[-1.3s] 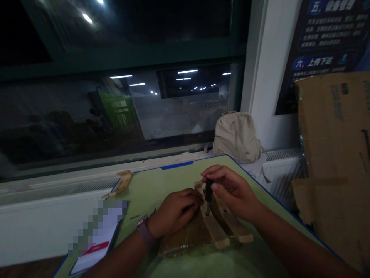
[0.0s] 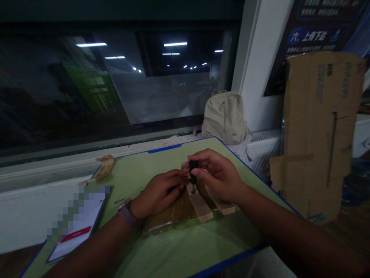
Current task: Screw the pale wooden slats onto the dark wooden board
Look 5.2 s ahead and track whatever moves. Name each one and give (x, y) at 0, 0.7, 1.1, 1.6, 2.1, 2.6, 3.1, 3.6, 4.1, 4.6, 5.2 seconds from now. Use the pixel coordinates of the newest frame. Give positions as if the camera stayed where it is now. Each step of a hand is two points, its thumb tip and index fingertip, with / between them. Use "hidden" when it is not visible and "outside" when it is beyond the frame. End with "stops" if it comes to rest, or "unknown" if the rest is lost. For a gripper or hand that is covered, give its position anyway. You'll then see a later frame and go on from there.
right hand: (192, 171)/(189, 160) (191, 170)/(193, 160) (192, 170)/(190, 160) (193, 167)/(188, 155) (196, 168)/(182, 159) (194, 169)/(192, 159) (193, 166)/(189, 156) (194, 167)/(184, 153) (193, 173)/(184, 167) (197, 171)/(186, 162) (197, 173)/(179, 155)

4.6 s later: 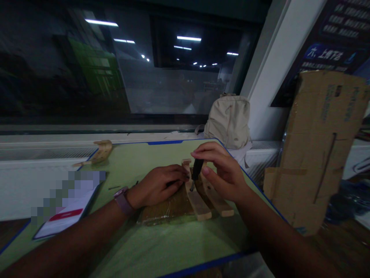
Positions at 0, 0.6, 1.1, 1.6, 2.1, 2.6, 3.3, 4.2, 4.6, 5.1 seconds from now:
right hand: (202, 169)/(192, 159) (202, 171)/(188, 150) (195, 176)/(192, 160) (199, 171)/(196, 161) (204, 166)/(200, 160) (198, 170)/(196, 161) (198, 169)/(195, 161) (196, 177)/(196, 162) (197, 169)/(201, 157) (196, 168)/(197, 158)

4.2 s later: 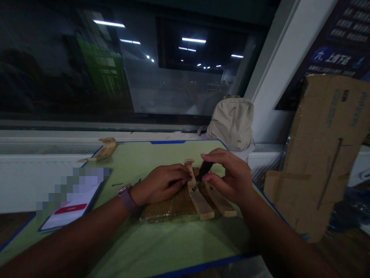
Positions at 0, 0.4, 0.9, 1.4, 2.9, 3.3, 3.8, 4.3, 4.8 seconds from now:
right hand: (200, 176)/(200, 162) (200, 169)/(205, 157) (200, 168)/(201, 158) (202, 163)/(207, 152) (203, 172)/(204, 163) (206, 160)/(212, 155) (204, 163)/(207, 157) (204, 167)/(201, 161) (203, 167)/(195, 157)

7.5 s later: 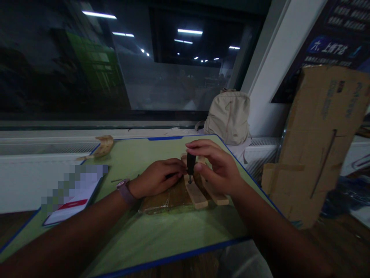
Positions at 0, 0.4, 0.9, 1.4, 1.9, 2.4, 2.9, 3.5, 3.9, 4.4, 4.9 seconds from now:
black-handled screwdriver: (191, 165) (198, 162) (197, 162) (198, 162) (194, 164) (195, 163) (192, 166) (195, 165) (191, 166) stops
right hand: (195, 166)/(188, 157) (193, 159)/(197, 146) (194, 161)/(196, 150) (198, 156)/(199, 149) (197, 160)/(194, 152) (197, 160)/(198, 152) (196, 163)/(196, 156) (196, 162)/(201, 154) (197, 164)/(196, 156) stops

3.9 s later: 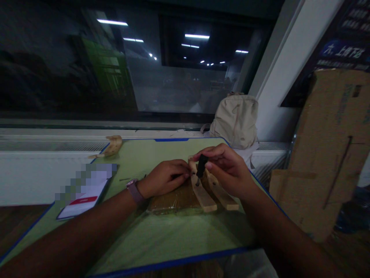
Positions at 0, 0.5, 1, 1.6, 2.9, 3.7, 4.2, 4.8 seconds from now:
right hand: (207, 167)/(206, 159) (206, 165)/(206, 159) (207, 166)/(206, 158) (207, 166)/(207, 159) (202, 168)/(195, 156) (205, 164)/(203, 160) (201, 165)/(198, 150) (204, 163)/(197, 148)

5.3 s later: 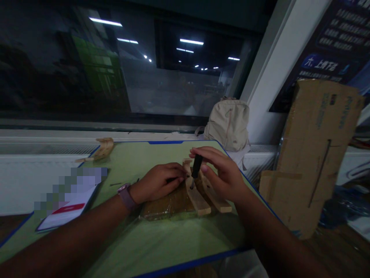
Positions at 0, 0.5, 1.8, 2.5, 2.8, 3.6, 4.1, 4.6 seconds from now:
black-handled screwdriver: (196, 168) (200, 166) (198, 168) (199, 169) (199, 170) (196, 173) (204, 171) (196, 168)
right hand: (200, 168)/(191, 153) (199, 162)/(199, 153) (201, 164)/(199, 154) (201, 162)/(202, 156) (207, 165)/(195, 155) (196, 168)/(191, 159) (203, 165)/(197, 161) (198, 167)/(190, 152)

